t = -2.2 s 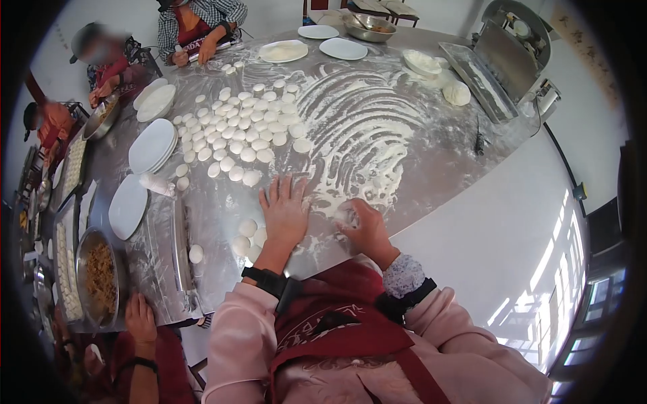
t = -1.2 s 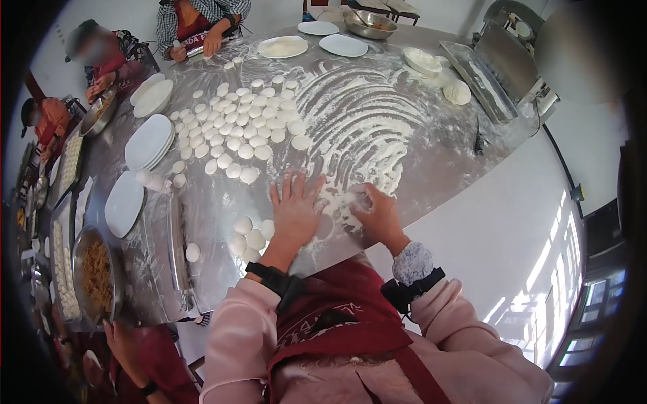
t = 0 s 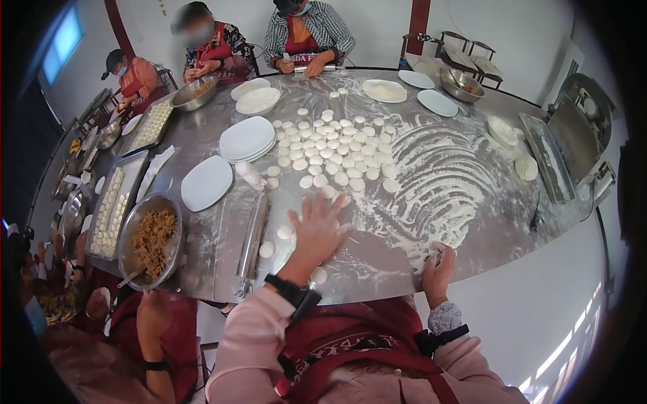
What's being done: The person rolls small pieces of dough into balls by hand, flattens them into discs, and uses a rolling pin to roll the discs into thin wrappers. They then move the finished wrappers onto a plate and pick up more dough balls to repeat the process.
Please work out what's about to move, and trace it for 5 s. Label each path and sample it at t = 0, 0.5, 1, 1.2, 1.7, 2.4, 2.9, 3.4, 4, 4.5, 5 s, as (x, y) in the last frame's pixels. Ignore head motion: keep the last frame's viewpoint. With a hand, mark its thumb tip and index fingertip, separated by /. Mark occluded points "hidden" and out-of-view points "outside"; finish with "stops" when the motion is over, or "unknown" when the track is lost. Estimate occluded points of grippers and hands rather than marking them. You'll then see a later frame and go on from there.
steel rolling pin with white handle: (253, 237) (253, 237) (257, 228) (289, 230) (299, 271) (311, 260) (303, 275) stops
left hand: (348, 227)/(339, 198) (358, 226)/(344, 197) (265, 233)/(249, 208) (291, 242)/(283, 211) (304, 270)/(309, 250) (292, 263)/(297, 239) (238, 300)/(239, 297) (255, 346)/(260, 347) (264, 306)/(267, 309) (244, 318)/(247, 317) (281, 288)/(280, 267)
right hand: (432, 260)/(437, 246) (425, 261)/(430, 247) (425, 261)/(429, 248) (425, 261)/(429, 248) (427, 262)/(430, 248) (428, 257)/(431, 242) (430, 277)/(432, 265) (389, 359)/(386, 357) (376, 339)/(374, 339) (381, 331)/(379, 328) (403, 195)/(398, 192)

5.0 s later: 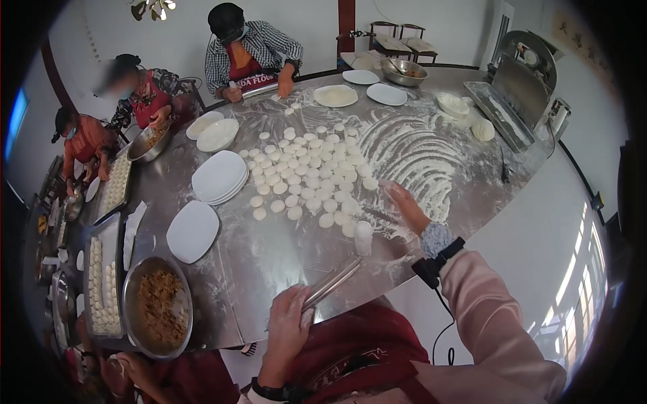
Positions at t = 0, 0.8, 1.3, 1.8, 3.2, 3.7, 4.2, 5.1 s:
steel rolling pin with white handle: (323, 289) (332, 292) (331, 297) (337, 301) (331, 289) (337, 301) stops
white dough piece: hidden (314, 271) (311, 274) (334, 281) (343, 276) stops
left hand: (312, 308)/(305, 289) (323, 309)/(319, 287) (311, 282)/(317, 272) (333, 273)/(328, 271) (341, 263)/(337, 262) (336, 274)/(333, 272) stops
right hand: (388, 189)/(381, 187) (358, 214)/(338, 216) (383, 248)/(366, 240) (372, 248)/(374, 247) (357, 228)/(365, 222) (373, 242)/(378, 241) (373, 243)/(378, 238) (374, 246)/(381, 242)

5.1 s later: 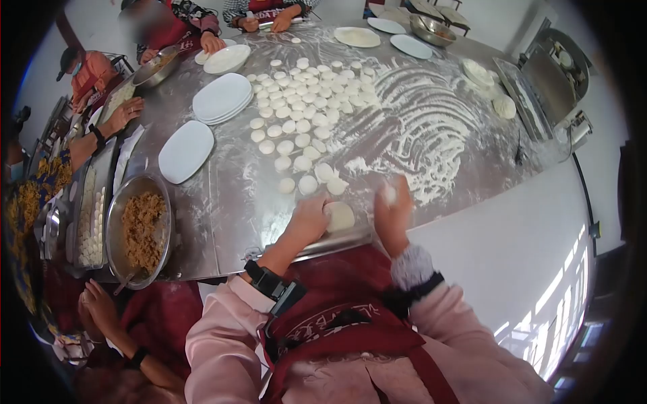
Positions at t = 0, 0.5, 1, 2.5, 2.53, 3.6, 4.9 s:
steel rolling pin with white handle: (326, 244) (320, 232) (316, 227) (312, 228) (311, 226) (315, 242) (325, 244)
white dough piece: (339, 216) (341, 215) (343, 215) (337, 222) (338, 222) (184, 156) (169, 147)
white dough piece: (337, 186) (337, 186) (337, 186) (337, 186) (337, 186) (337, 186) (337, 220)
left hand: (328, 210)/(329, 206) (333, 207)/(336, 202) (336, 204)/(339, 199) (331, 202)/(336, 197) (332, 201)/(336, 196) (191, 159)/(177, 151) (334, 212)/(329, 209)
right hand: (376, 182)/(384, 180) (366, 167)/(374, 167) (360, 161)/(369, 159) (359, 155)/(368, 154) (358, 154)/(368, 153) (375, 177)/(382, 177) (379, 189)/(386, 189)

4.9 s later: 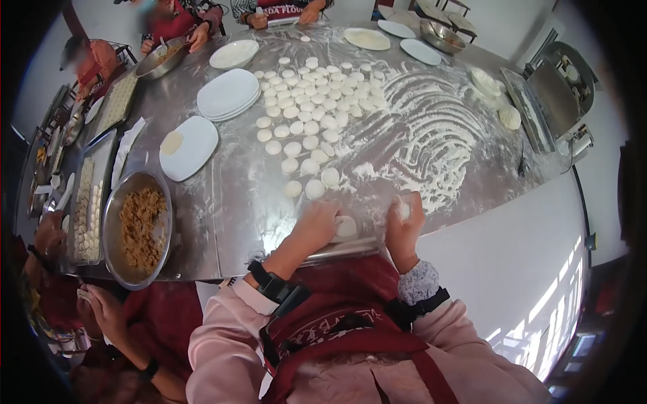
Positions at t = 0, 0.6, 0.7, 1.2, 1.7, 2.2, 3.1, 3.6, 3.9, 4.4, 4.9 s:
steel rolling pin with white handle: (332, 251) (326, 235) (318, 230) (335, 245) (334, 253) (331, 249) (328, 245) (330, 251) (319, 234) (322, 236) (329, 242)
left hand: (342, 218)/(336, 215) (349, 214)/(345, 211) (345, 199)/(342, 199) (357, 177)/(354, 173) (327, 209)/(324, 205) (338, 214)/(335, 210) (339, 210)/(339, 206) (333, 213)/(336, 208) (347, 204)/(347, 199) (344, 207)/(343, 203) (345, 212)/(343, 209)
right hand: (389, 198)/(396, 198) (371, 169)/(380, 165) (363, 151)/(374, 148) (386, 191)/(393, 192) (389, 193)/(396, 194) (384, 191)/(391, 188) (382, 184)/(392, 180) (387, 195)/(397, 193) (371, 164)/(380, 163) (372, 166)/(381, 163) (382, 181)/(391, 178)

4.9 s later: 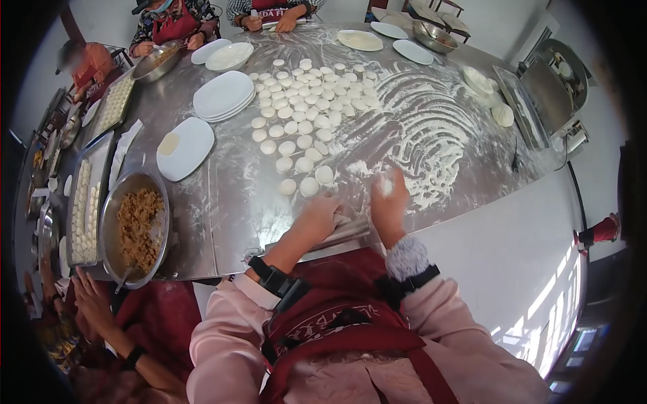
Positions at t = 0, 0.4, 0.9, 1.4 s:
steel rolling pin with white handle: (323, 237) (314, 227) stops
white dough piece: (342, 217) (339, 229) stops
right hand: (375, 177)/(383, 174) (358, 156)/(368, 155) stops

